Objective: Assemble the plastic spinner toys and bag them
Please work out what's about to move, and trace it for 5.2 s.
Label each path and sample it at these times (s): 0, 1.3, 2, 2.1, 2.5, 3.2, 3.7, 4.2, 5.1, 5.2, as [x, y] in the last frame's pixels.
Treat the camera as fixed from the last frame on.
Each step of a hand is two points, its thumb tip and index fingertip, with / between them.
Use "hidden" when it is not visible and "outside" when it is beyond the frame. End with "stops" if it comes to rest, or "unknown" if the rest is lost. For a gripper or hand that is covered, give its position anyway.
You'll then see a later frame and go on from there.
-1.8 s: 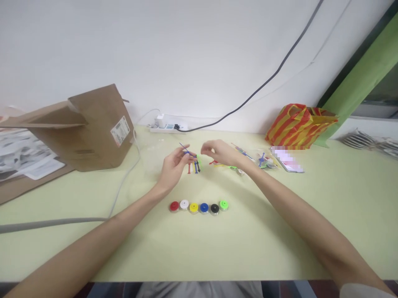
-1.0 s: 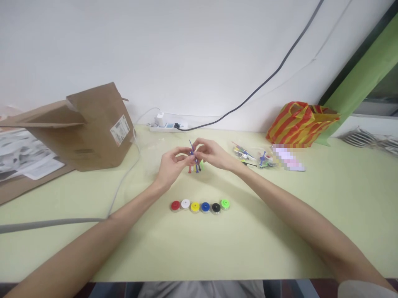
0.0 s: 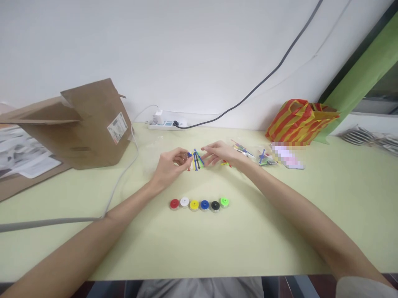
blue spinner disc: [189, 155] [237, 196] stops
green spinner disc: [235, 163] [235, 163] [235, 157] [235, 156] [214, 141] [189, 157] [178, 150] [179, 150] [175, 147] [175, 147]
green plastic stick: hidden hidden hidden hidden [211, 129] [190, 150] [199, 149] [182, 168] stops
left hand: [194, 160]/[190, 157] [184, 152]/[191, 148] [185, 153]/[192, 149] [186, 154]/[193, 149] [192, 157]/[192, 149] [194, 161]/[190, 165] [182, 150]/[180, 153] [184, 151]/[181, 152] [179, 149]/[178, 151] [180, 149]/[178, 151]
right hand: [202, 149]/[202, 152] [239, 196]/[242, 197] [234, 157]/[233, 159] [234, 153]/[235, 155] [212, 135]/[213, 135] [187, 156]/[196, 157] [195, 145]/[199, 148] [199, 155]/[197, 154] [196, 161]/[192, 162] [189, 164]/[187, 167]

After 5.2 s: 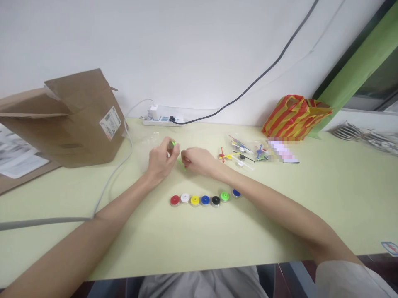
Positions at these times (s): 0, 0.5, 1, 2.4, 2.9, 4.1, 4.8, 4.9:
green spinner disc: [173, 143] [174, 144] [179, 146] [244, 190] stops
green plastic stick: [180, 163] [180, 160] [189, 155] stops
red spinner disc: [221, 156] [221, 156] [221, 156] [221, 156] [219, 155] [183, 147] [188, 149] [188, 149]
red plastic stick: [222, 153] [222, 153] [222, 153] [222, 153] [218, 156] [182, 142] [187, 142] [186, 142]
left hand: [178, 145]/[176, 147] [177, 146]/[176, 146] [184, 148]/[180, 145] [180, 148]/[185, 142] [181, 151]/[186, 143] [190, 150]/[183, 153] [192, 153]/[187, 157] [191, 153]/[186, 157]
right hand: [188, 160]/[185, 163] [185, 169]/[186, 169] [191, 146]/[192, 153] [243, 161]/[241, 166] [221, 153]/[217, 160] [184, 148]/[186, 145] [183, 146]/[191, 150] [183, 145]/[191, 150]

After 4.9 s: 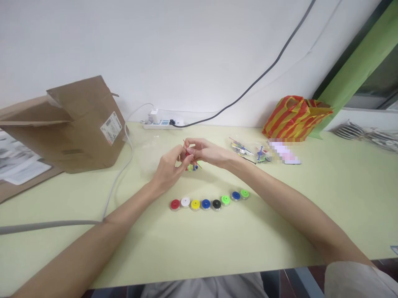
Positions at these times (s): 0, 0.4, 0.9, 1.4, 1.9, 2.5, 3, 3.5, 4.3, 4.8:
red spinner disc: [188, 153] [186, 152] [189, 153] [179, 151] [181, 152] [188, 153] [190, 156] [191, 161] [193, 164] [190, 155]
red plastic stick: [185, 146] [186, 143] [190, 144] [200, 150] [196, 162] hidden hidden hidden hidden hidden
left hand: [191, 156]/[186, 161] [189, 153]/[182, 159] [191, 156]/[189, 157] [183, 150]/[179, 153] [187, 153]/[181, 155] [192, 157]/[186, 155] [192, 160]/[189, 161] [195, 163]/[191, 166] [196, 166]/[189, 170] [193, 159]/[188, 170]
right hand: [182, 149]/[190, 154] [182, 149]/[189, 151] [188, 156]/[192, 153] [196, 150]/[199, 152] [195, 151]/[196, 154] [188, 154]/[188, 154] [193, 157]/[192, 158] [194, 161]/[197, 161] [196, 164]/[197, 165] [190, 162]/[192, 160]

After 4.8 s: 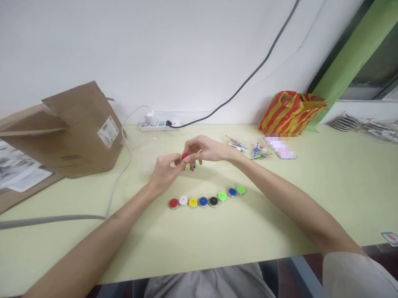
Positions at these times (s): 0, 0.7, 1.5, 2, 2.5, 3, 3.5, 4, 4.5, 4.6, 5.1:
red spinner disc: [186, 155] [187, 154] [222, 177] [239, 175] [254, 181] [256, 189] [258, 193] [264, 203] stops
left hand: [189, 159]/[185, 170] [194, 161]/[190, 170] [215, 183]/[208, 187] [209, 175]/[207, 179] [188, 161]/[188, 168] [189, 162]/[189, 170] stops
right hand: [185, 162]/[188, 160] [191, 158]/[195, 158] [217, 185]/[213, 175] [225, 171]/[223, 169] [251, 181]/[251, 177] [245, 180]/[254, 184] [250, 185]/[250, 190] [235, 186]/[233, 189] [235, 185]/[229, 186] [236, 180]/[233, 182] [243, 159]/[242, 162]

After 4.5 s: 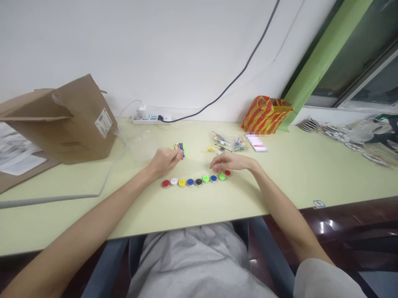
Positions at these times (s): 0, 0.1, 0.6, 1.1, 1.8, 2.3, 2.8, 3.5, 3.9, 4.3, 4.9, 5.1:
white spinner disc: hidden hidden hidden [221, 153] [199, 159] [176, 149] [166, 140] [182, 149] [207, 143] [239, 174] [236, 175] [236, 176]
white plastic stick: hidden hidden hidden hidden [202, 155] [199, 152] [182, 149] hidden hidden hidden hidden hidden
left hand: [181, 153]/[179, 160] [180, 152]/[179, 160] [180, 152]/[179, 160] [181, 153]/[178, 161] [201, 168]/[202, 158] [179, 150]/[179, 149] [167, 143]/[169, 139] [184, 149]/[185, 135] [189, 158]/[187, 133] [185, 155]/[188, 135] [184, 155]/[190, 138] [184, 155]/[190, 138]
right hand: [215, 169]/[211, 171] [216, 166]/[214, 168] [224, 151]/[223, 153] [221, 154]/[220, 155] [201, 163]/[204, 161] [196, 148]/[199, 151] [180, 145]/[182, 146] [186, 151]/[181, 151] [206, 144]/[203, 146] [240, 177]/[239, 175] [237, 178]/[236, 177] [236, 178]/[235, 177]

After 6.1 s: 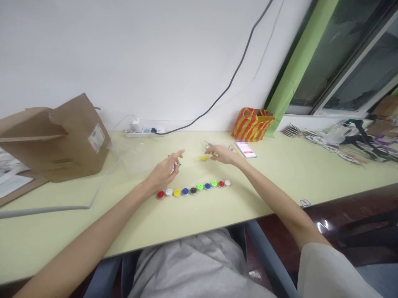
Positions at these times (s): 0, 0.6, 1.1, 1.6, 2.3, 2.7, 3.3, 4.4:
yellow spinner disc: [204, 158] [195, 155] [190, 166] [189, 168] [182, 167] [166, 154] [176, 158] [237, 182]
yellow plastic stick: [198, 160] [192, 156] [191, 161] [191, 163] [191, 172] [181, 159] hidden hidden
left hand: [178, 166]/[185, 151] [183, 166]/[185, 160] [189, 170]/[189, 167] [191, 172]/[189, 170] [184, 168]/[184, 167] [169, 156]/[168, 153] [180, 162]/[175, 158] [177, 159]/[180, 153]
right hand: [211, 158]/[205, 156] [193, 159]/[195, 159] [189, 166]/[192, 166] [189, 169]/[193, 168] [190, 168]/[191, 167] [180, 157]/[182, 156] [177, 157]/[177, 157] [241, 184]/[240, 184]

